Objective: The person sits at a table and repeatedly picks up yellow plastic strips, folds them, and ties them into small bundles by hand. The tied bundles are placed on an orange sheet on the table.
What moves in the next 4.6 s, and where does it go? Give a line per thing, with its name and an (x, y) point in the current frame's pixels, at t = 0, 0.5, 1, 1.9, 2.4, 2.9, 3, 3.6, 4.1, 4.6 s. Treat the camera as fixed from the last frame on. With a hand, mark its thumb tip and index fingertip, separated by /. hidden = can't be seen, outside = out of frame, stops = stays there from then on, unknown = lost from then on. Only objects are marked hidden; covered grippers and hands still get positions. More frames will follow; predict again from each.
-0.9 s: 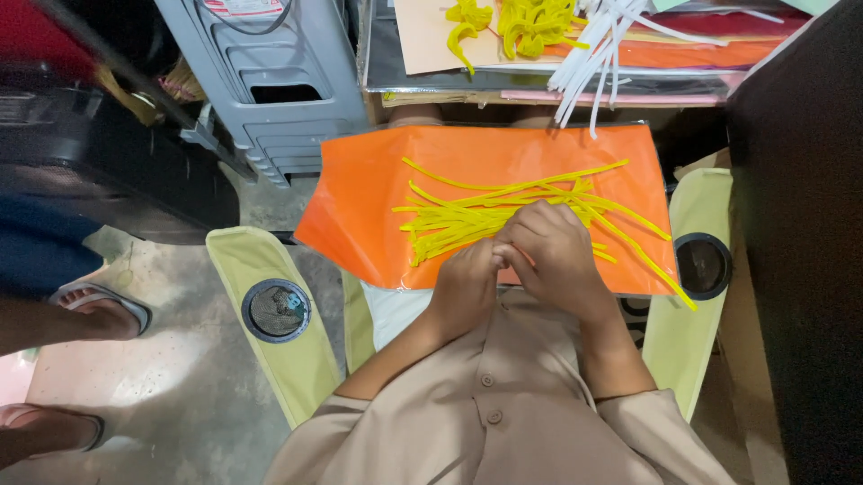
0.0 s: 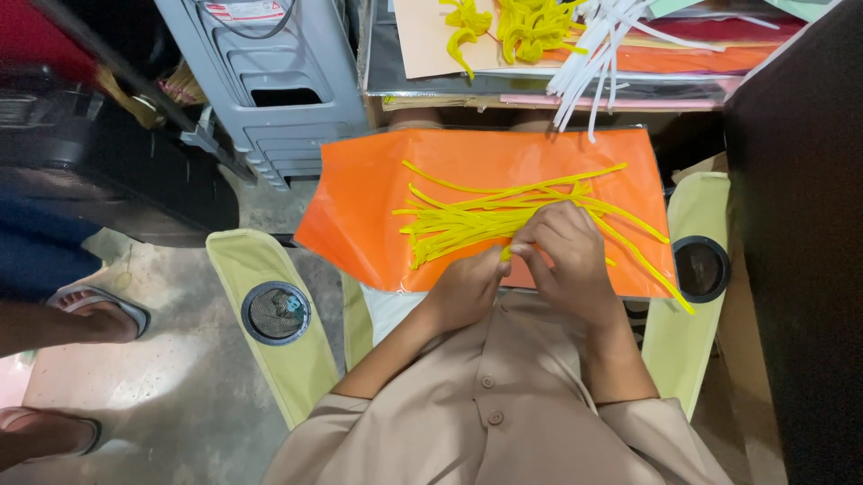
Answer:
folded yellow strip bundle: (519, 245) (521, 247) (526, 252) (506, 232) (525, 226) (730, 202) (734, 202) (705, 202) (595, 205) (573, 240)
single yellow strip: (624, 213) (624, 213) (624, 213) (624, 213) (624, 213) (624, 213) (625, 214) (640, 156) (630, 174) (569, 239)
left hand: (508, 264)/(502, 275) (513, 263)/(498, 279) (512, 274)/(501, 282) (495, 257)/(502, 264) (485, 245)/(493, 232) (548, 195)/(557, 194) (548, 192)/(555, 192) (564, 155)/(570, 161) (560, 177)/(575, 173) (556, 238)/(563, 241)
right hand: (510, 241)/(515, 250) (517, 242)/(522, 249) (529, 243)/(534, 251) (498, 256)/(507, 254) (527, 233)/(524, 228) (717, 212)/(718, 207) (722, 212)/(722, 208) (695, 212)/(692, 213) (617, 211)/(623, 210) (577, 223)/(572, 231)

